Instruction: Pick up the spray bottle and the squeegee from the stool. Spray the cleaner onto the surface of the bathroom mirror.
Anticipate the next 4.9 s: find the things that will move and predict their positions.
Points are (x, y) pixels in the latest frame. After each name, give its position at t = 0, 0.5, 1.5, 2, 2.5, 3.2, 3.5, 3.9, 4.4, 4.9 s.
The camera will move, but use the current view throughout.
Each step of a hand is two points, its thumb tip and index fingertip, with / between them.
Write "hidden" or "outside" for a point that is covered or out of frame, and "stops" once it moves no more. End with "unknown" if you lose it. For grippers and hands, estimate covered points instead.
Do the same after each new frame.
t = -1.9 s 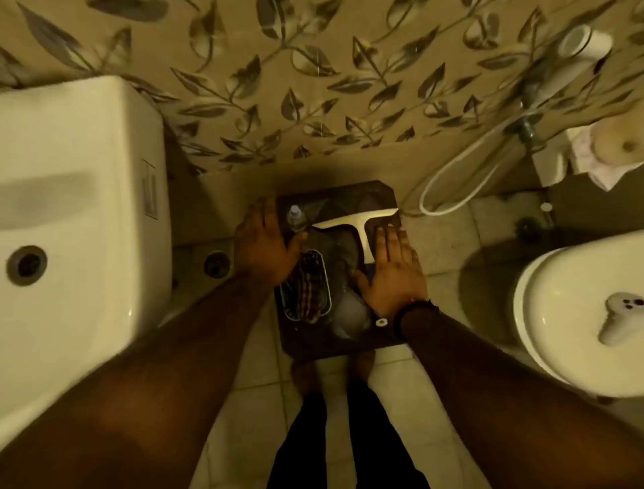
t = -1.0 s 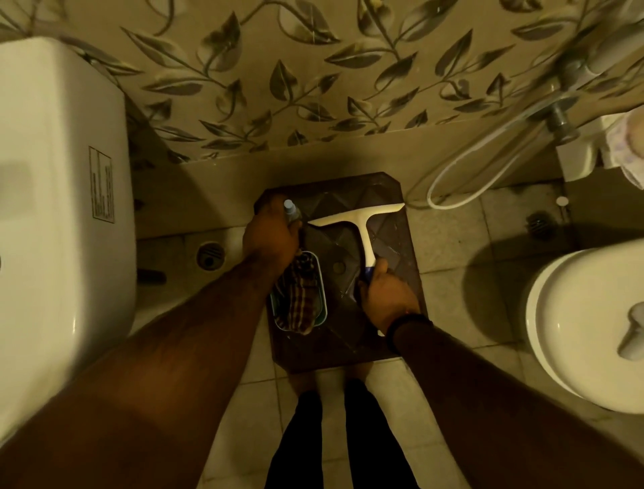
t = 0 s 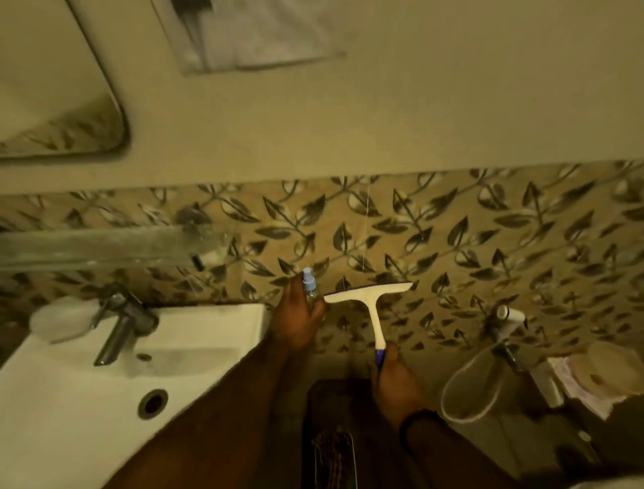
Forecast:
small clear spray bottle with blue nozzle: (310, 288) (264, 203) outside outside outside outside outside outside outside outside
white squeegee with blue grip: (375, 319) (339, 240) (54, 8) outside outside outside outside outside outside outside
left hand: (319, 298)/(305, 274) (271, 205)/(259, 157) outside outside outside unknown
right hand: (370, 357)/(381, 349) (332, 284)/(357, 252) (76, 107)/(94, 69) outside outside outside outside outside (47, 49)/(79, 22) (44, 81)/(72, 54)

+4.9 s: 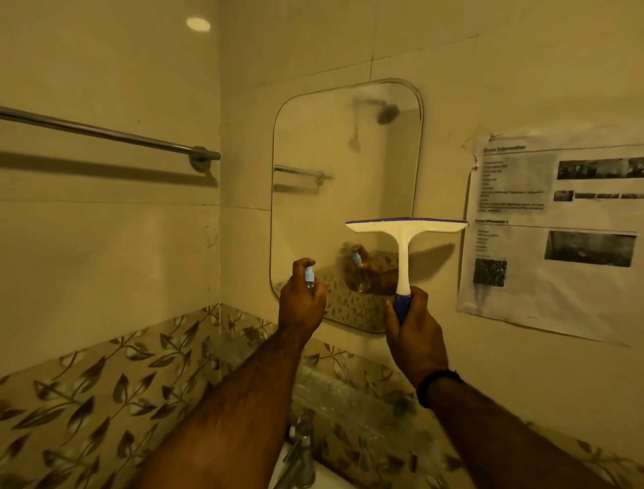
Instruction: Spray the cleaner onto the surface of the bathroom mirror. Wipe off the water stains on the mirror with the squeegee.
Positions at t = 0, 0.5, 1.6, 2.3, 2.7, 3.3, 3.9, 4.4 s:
small clear spray bottle with blue nozzle: (310, 284) (311, 293) (256, 296) (251, 215) (256, 167) (279, 154) (355, 142) (371, 143)
white squeegee with blue grip: (404, 258) (392, 258) (354, 259) (338, 224) (340, 202) (359, 136) (407, 111) (421, 109)
left hand: (317, 279)/(312, 261) (318, 289)/(312, 269) (262, 292)/(254, 272) (258, 212)/(246, 191) (264, 166)/(254, 144) (289, 155)/(277, 128) (362, 139)/(357, 117) (382, 138)/(370, 118)
right hand: (387, 303)/(403, 289) (377, 305)/(395, 290) (342, 303)/(357, 288) (325, 264)/(341, 253) (327, 243)/(343, 232) (344, 174)/(363, 165) (381, 153)/(407, 142) (393, 153)/(420, 143)

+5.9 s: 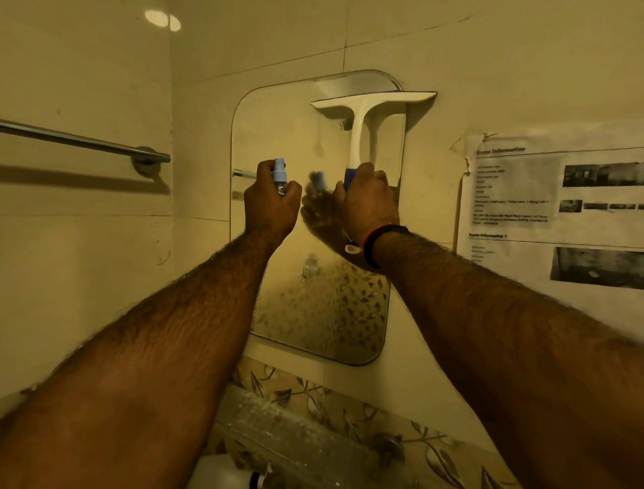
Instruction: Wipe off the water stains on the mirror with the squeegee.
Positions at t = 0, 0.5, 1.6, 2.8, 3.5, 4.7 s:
small clear spray bottle with blue nozzle: (281, 187) (286, 213) (304, 267) (322, 285) (300, 276) (241, 186)
white squeegee with blue grip: (356, 132) (355, 182) (348, 343) (362, 396) (347, 386) (304, 112)
left hand: (294, 181)/(278, 165) (299, 210)/(284, 193) (318, 263)/(301, 244) (339, 280)/(319, 261) (315, 272)/(299, 252) (253, 181)/(239, 164)
right hand: (339, 182)/(358, 177) (337, 229)/(360, 226) (348, 391)/(360, 384) (373, 452)/(381, 435) (348, 450)/(362, 434) (298, 172)/(302, 159)

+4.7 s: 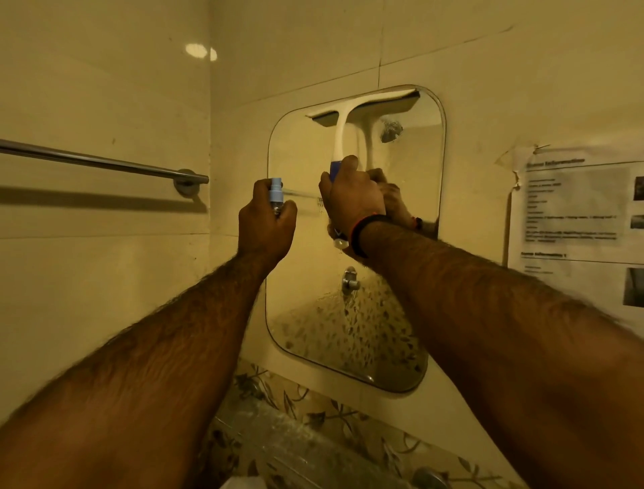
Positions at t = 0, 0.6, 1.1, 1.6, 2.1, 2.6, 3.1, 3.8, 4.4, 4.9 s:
small clear spray bottle with blue nozzle: (277, 206) (279, 222) (278, 241) (270, 268) (269, 299) (272, 316) (275, 326) (273, 312) (235, 231) (226, 232)
white squeegee with blue grip: (339, 131) (335, 158) (331, 227) (327, 300) (326, 358) (333, 393) (338, 406) (340, 416) (295, 193) (287, 139)
left hand: (289, 200)/(276, 184) (291, 216)/(277, 199) (293, 235)/(277, 219) (285, 262)/(268, 244) (285, 294)/(267, 274) (288, 312)/(270, 292) (291, 321)/(272, 302) (288, 305)/(271, 283) (251, 223)/(237, 205) (239, 224)/(227, 208)
right hand: (333, 190)/(337, 177) (324, 198)/(336, 201) (317, 265)/(334, 263) (312, 336)/(324, 337) (311, 400)/(326, 398) (320, 438)/(334, 425) (327, 452)/(337, 445) (326, 470)/(339, 457) (280, 237)/(298, 234) (276, 176)/(290, 178)

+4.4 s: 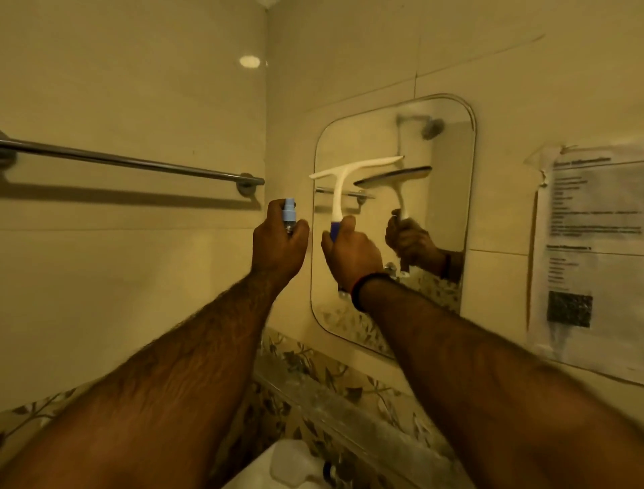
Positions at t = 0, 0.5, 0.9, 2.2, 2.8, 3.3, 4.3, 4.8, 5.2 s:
small clear spray bottle with blue nozzle: (290, 225) (281, 226) (277, 237) (283, 300) (287, 309) (295, 310) (314, 318) (316, 298) (294, 266)
white squeegee with blue grip: (338, 194) (332, 147) (331, 160) (325, 306) (333, 345) (343, 364) (377, 397) (369, 355) (336, 224)
left hand: (302, 219)/(291, 204) (291, 220)/(282, 207) (287, 232)/(278, 219) (295, 295)/(283, 280) (300, 303)/(286, 287) (309, 305)/(295, 288) (328, 311)/(314, 294) (329, 292)/(316, 274) (304, 259)/(294, 244)
right hand: (325, 230)/(340, 228) (323, 178)/(334, 180) (320, 189)/(332, 189) (315, 338)/(326, 339) (329, 374)/(336, 375) (343, 394)/(345, 395) (373, 431)/(374, 431) (354, 388)/(369, 385) (320, 254)/(339, 255)

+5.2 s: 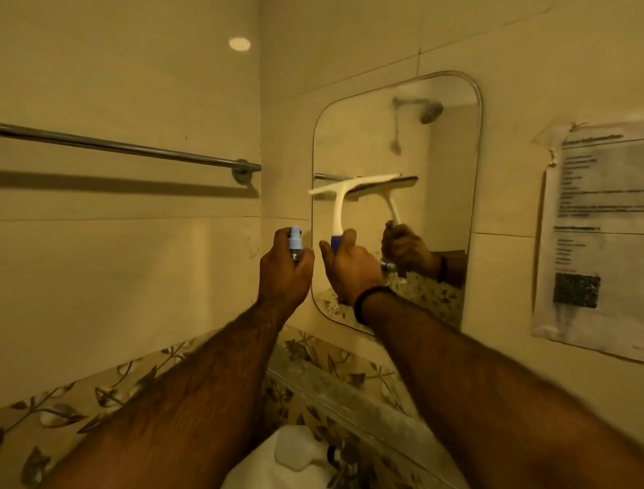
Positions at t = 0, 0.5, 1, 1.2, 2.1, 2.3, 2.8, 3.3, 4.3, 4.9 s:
small clear spray bottle with blue nozzle: (296, 253) (287, 237) (289, 240) (291, 242) (288, 252) (288, 255) (308, 258) (321, 261) (329, 264) (336, 268)
white squeegee with blue grip: (338, 210) (324, 141) (327, 145) (326, 160) (317, 269) (316, 287) (329, 308) (347, 318) (380, 330) (403, 340)
left hand: (307, 246)/(296, 230) (298, 231)/(288, 218) (299, 233)/(290, 222) (300, 235)/(291, 224) (299, 246)/(287, 233) (298, 249)/(287, 237) (318, 251)/(307, 239) (332, 255)/(320, 242) (340, 257)/(328, 244) (347, 261)/(335, 247)
right hand: (323, 241)/(341, 242) (314, 173)/(328, 170) (315, 180)/(325, 176) (316, 199)/(317, 191) (304, 299)/(318, 297) (308, 315)/(321, 313) (334, 336)/(343, 335) (356, 347)/(365, 350) (384, 360)/(394, 360) (405, 373)/(417, 376)

